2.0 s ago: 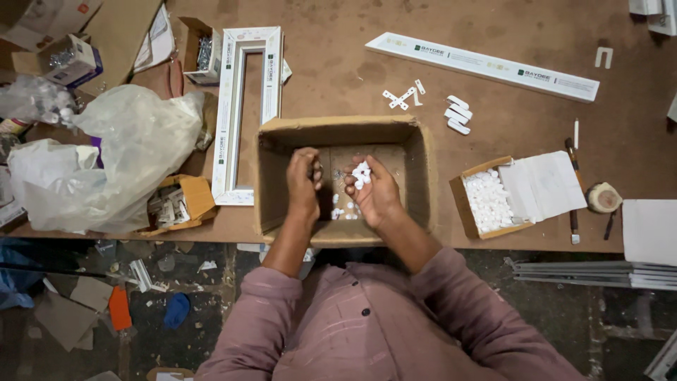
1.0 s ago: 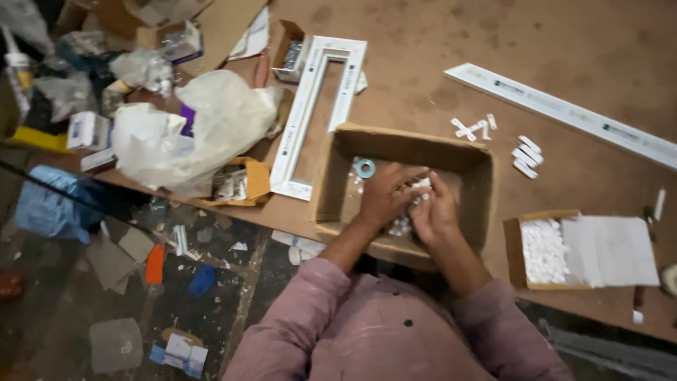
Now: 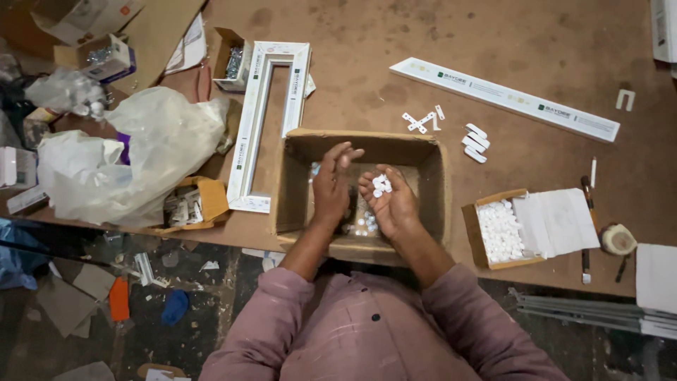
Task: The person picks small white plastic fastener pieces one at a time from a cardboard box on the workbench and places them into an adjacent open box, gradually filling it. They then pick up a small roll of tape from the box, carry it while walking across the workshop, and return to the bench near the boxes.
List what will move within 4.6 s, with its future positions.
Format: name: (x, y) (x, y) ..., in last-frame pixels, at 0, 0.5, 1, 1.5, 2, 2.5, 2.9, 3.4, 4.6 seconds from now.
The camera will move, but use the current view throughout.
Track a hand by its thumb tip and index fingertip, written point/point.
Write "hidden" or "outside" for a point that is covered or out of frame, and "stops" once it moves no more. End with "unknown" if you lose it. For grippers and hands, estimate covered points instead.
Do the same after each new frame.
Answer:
handful of white plastic caps: (381, 185) (377, 191) (458, 207) (556, 265) hidden hidden hidden hidden hidden
left hand: (345, 159)/(348, 146) (348, 166)/(343, 142) (348, 170)/(353, 158) (342, 175)/(352, 173) (343, 173)/(351, 174) (370, 177)/(371, 171) (387, 210)/(393, 207) (391, 231)/(397, 230) (325, 228)/(339, 234)
right hand: (390, 170)/(380, 169) (380, 172)/(376, 177) (484, 188)/(464, 193) (583, 255)/(570, 252) (560, 238)/(549, 231) (476, 251)/(476, 244) (406, 275)/(409, 271) (422, 315)/(427, 315) (385, 301)/(388, 299)

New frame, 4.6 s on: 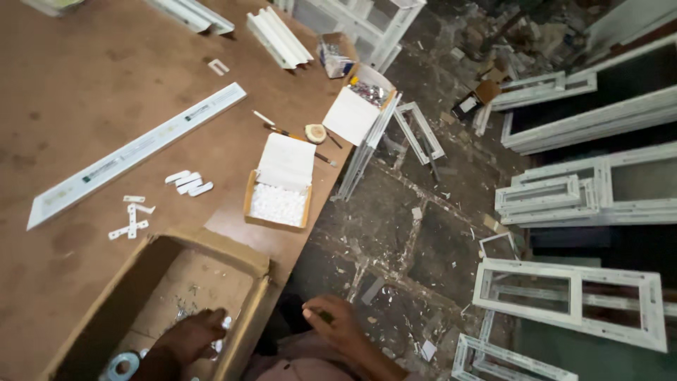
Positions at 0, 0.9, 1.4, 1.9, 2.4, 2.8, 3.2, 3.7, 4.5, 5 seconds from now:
handful of white plastic caps: hidden hidden hidden (190, 281) (197, 275) (184, 300) (201, 259) (189, 278) (168, 312) (169, 313)
left hand: (208, 355)/(223, 339) (212, 332)/(223, 321) (218, 306)/(212, 302) (202, 285)/(191, 281) (162, 309)/(152, 303) (137, 314)/(156, 292) (133, 318)/(145, 300) (137, 311)/(157, 292) (123, 321)/(152, 297) (126, 323)/(152, 296)
right hand: (308, 313)/(307, 308) (311, 307)/(309, 303) (303, 231)/(295, 234) (180, 258)/(171, 278) (182, 266)/(170, 274) (179, 310)/(161, 301) (174, 248)/(166, 251) (169, 312)/(159, 320) (160, 264)/(165, 265) (166, 290)/(154, 290)

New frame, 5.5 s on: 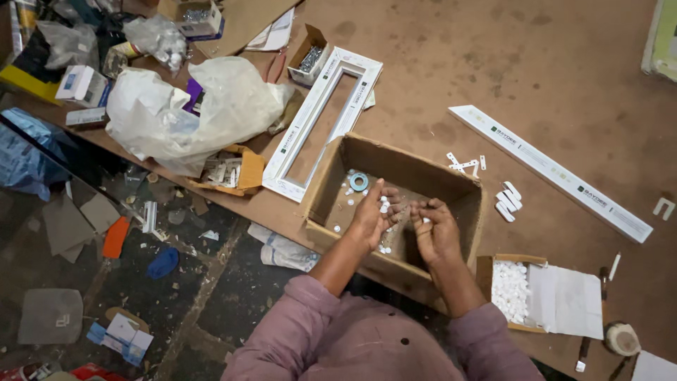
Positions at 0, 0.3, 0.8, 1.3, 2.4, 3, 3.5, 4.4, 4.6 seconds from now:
small blue tape roll: (359, 182) (359, 182) (359, 182) (359, 182) (359, 182) (356, 178) (360, 192) (434, 213) (434, 213)
handful of white plastic caps: hidden hidden hidden hidden hidden hidden hidden (355, 189) (371, 192)
left hand: (378, 182)/(392, 193) (379, 182)/(393, 193) (382, 184)/(397, 197) (378, 186)/(395, 200) (332, 204)/(333, 195) (315, 189)/(313, 170) (311, 187)/(307, 169) stops
right hand: (425, 211)/(432, 202) (441, 201)/(429, 200) (422, 194)/(418, 193) (406, 219)/(414, 200) (539, 296)/(545, 284) (341, 186)/(339, 172) (364, 202)/(357, 195) (351, 193)/(352, 187) (367, 188)/(364, 190)

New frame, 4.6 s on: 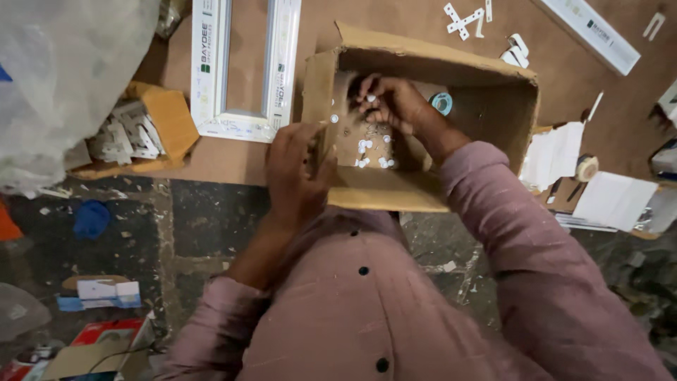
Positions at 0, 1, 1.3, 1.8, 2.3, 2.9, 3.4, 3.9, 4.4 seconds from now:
large brown cardboard box: (421, 122) (435, 116) (433, 113) (438, 125) (440, 131) (440, 134) (446, 137) (468, 163) (468, 163)
handful of white plastic caps: (370, 98) hidden hidden hidden hidden hidden (408, 116) (549, 171) hidden
left hand: (332, 154)/(320, 126) (340, 141)/(330, 120) (341, 139)/(332, 119) (340, 144)/(336, 121) (345, 142)/(336, 121) (344, 143)/(336, 121) (336, 144)/(327, 124) (307, 154)/(304, 138) (318, 141)/(310, 129)
right hand: (363, 95)/(359, 96) (349, 108)/(343, 95) (336, 106)/(331, 96) (341, 112)/(348, 110) (347, 94)/(339, 99) (327, 98)/(327, 85) (418, 86)/(407, 97) (567, 153)/(552, 155) (625, 170)/(618, 165)

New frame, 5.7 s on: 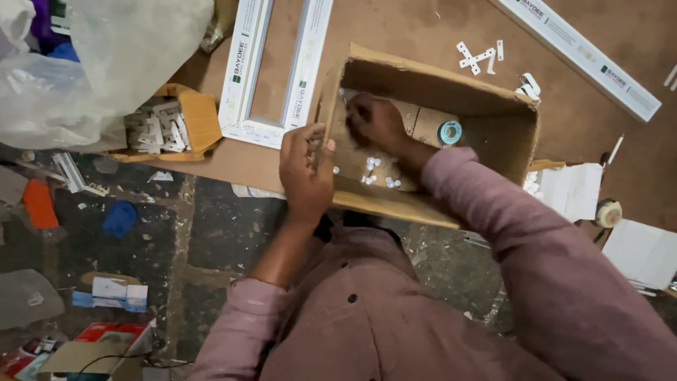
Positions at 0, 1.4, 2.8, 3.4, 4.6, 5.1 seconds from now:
large brown cardboard box: (428, 135) (431, 144) (423, 142) (412, 148) (429, 144) (427, 134)
few white plastic caps: hidden hidden (531, 239) (550, 203) hidden hidden
left hand: (330, 143)/(322, 127) (329, 133)/(318, 110) (436, 101)/(453, 53) (340, 200)/(320, 177) (357, 203)/(332, 164) (353, 209)/(334, 176)
right hand: (351, 112)/(351, 104) (357, 95)/(352, 92) (542, 234)/(538, 228) (587, 197)/(570, 193) (378, 51)/(391, 49) (393, 89)/(385, 95)

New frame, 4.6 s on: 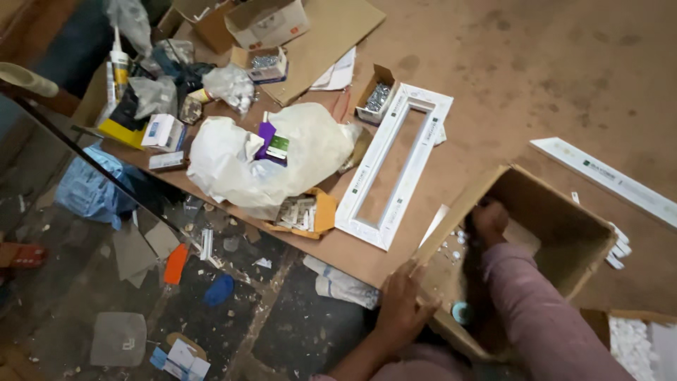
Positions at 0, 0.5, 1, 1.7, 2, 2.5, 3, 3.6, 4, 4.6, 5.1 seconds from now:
few white plastic caps: hidden hidden hidden hidden (474, 235) (475, 237) (476, 238) hidden hidden (487, 241) hidden
right hand: (465, 191)/(476, 191) (477, 219)/(470, 223) (464, 244)/(455, 230) (457, 237)/(458, 230) (465, 227)/(464, 234) (478, 253)/(470, 244) (470, 234)/(467, 237) (475, 250)/(470, 238) (464, 241)/(464, 229) (470, 234)/(467, 230) (462, 241)/(462, 229)

